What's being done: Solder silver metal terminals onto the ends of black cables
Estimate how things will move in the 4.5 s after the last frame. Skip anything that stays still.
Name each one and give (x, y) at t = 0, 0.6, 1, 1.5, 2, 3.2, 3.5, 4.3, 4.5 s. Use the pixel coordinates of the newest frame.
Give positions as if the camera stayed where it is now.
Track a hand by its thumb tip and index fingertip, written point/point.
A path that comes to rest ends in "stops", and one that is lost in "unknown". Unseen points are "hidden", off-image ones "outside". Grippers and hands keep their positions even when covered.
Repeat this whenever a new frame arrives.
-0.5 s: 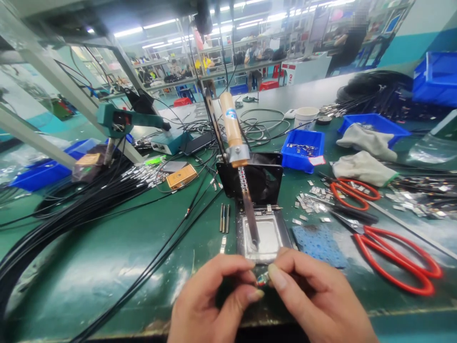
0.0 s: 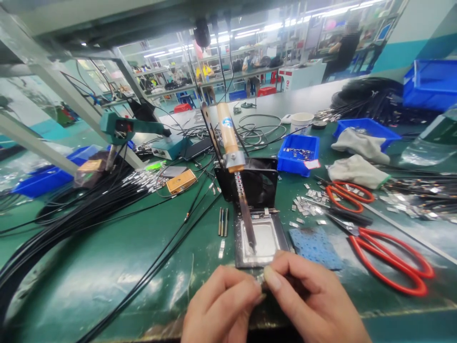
black cable with silver terminal: (260, 281) (260, 284) (261, 278) (259, 263) (259, 257) (258, 254) (259, 253) (258, 255) (257, 257)
right hand: (267, 273)/(270, 300) (268, 276)/(267, 299) (267, 271)/(270, 295) (263, 254)/(266, 280) (260, 247)/(264, 274) (262, 247)/(264, 272) (263, 246)/(265, 272) (261, 249)/(263, 274) (261, 252)/(264, 275)

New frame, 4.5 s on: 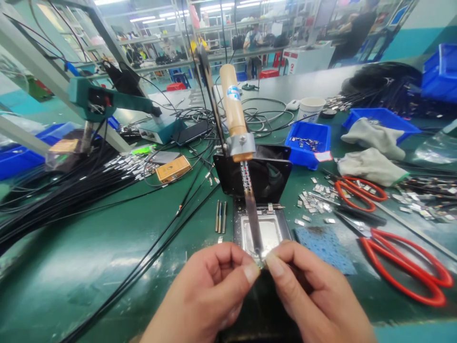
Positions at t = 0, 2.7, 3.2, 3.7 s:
black cable with silver terminal: (261, 263) hidden hidden outside

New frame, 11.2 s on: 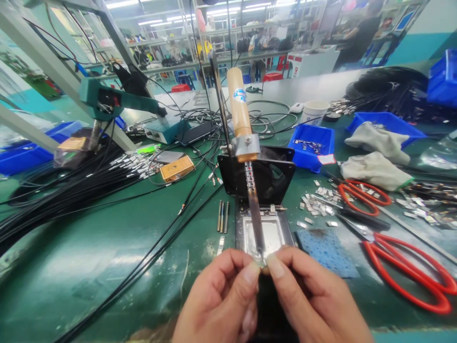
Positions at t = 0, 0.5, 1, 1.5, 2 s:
right hand: (267, 260)/(265, 286) (268, 261)/(266, 286) (270, 255)/(267, 283) (270, 255)/(265, 276) (269, 255)/(265, 281)

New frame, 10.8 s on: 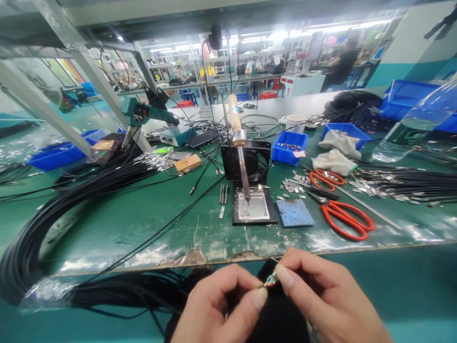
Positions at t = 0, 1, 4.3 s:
black cable with silver terminal: (270, 281) (253, 251) (258, 234)
thin silver solder wire: (275, 260) (268, 233) hidden
right hand: (276, 271)/(277, 293) (281, 248)/(270, 236) (272, 241)/(270, 244)

